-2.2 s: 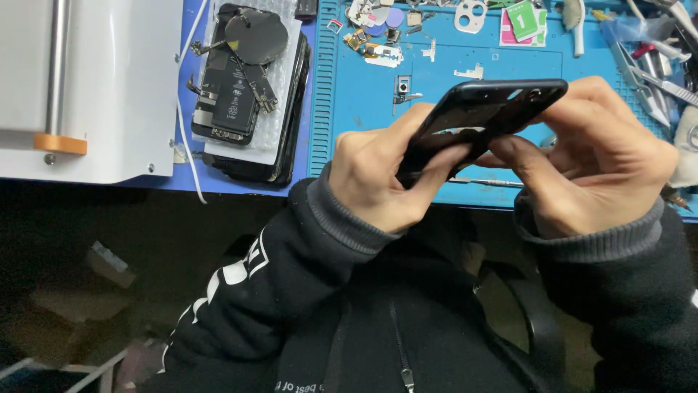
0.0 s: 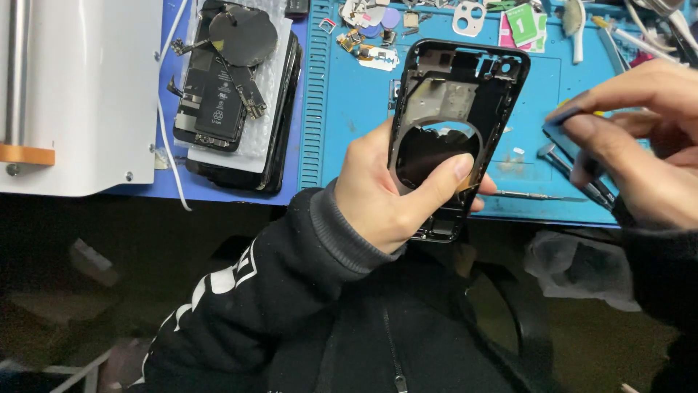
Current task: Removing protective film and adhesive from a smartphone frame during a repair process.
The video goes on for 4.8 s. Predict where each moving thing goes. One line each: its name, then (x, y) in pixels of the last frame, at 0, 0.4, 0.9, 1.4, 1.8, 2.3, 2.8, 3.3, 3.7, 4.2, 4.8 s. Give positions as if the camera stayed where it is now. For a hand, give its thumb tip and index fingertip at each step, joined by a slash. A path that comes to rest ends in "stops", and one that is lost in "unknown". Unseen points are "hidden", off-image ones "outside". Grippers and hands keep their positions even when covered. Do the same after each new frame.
black smartphone frame: (452, 140) (456, 151) (462, 155) (455, 208) (456, 199) (455, 197) (462, 196) (468, 193) (467, 203) (472, 198) (427, 144)
blue plastic pry card: hidden (515, 143) (527, 140) (568, 149) (535, 179) (550, 176) (565, 177) (579, 181) (594, 210) (615, 179) (565, 132)
left hand: (464, 166)/(469, 142) (467, 165)/(488, 147) (473, 167)/(492, 151) (440, 175)/(451, 147) (430, 172)/(449, 144) (437, 165)/(472, 133) (430, 166)/(475, 131) (440, 188)/(486, 149) (459, 188)/(493, 154) (454, 179)/(469, 135) (457, 147)/(462, 124)

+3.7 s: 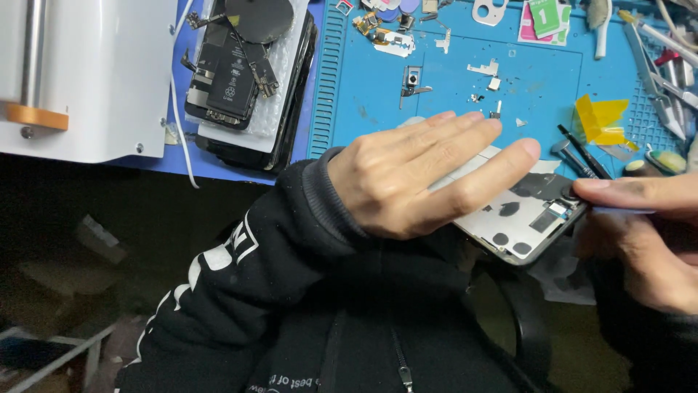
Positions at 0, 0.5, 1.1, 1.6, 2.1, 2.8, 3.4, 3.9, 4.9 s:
black smartphone frame: (493, 196) (499, 191) (451, 131) (455, 138) (473, 145) (477, 142) (492, 129) (494, 132) (463, 117)
blue plastic pry card: (622, 211) (651, 179) (603, 125) (537, 144) (539, 150) (496, 152) (498, 159) (505, 163) (486, 140)
left hand: (483, 180)/(527, 145) (478, 171)/(503, 122) (484, 137)/(491, 111) (481, 145)/(494, 144) (495, 156)/(499, 108) (469, 146)/(458, 72) (471, 165)/(453, 78) (477, 172)/(467, 79) (460, 155)/(425, 67)
right hand: (614, 210)/(589, 187) (640, 193)/(597, 174) (602, 135)/(606, 126) (553, 157)/(568, 170) (548, 162)/(549, 173) (519, 166)/(506, 177) (522, 169)/(517, 172) (535, 171)/(518, 170) (506, 146)/(496, 146)

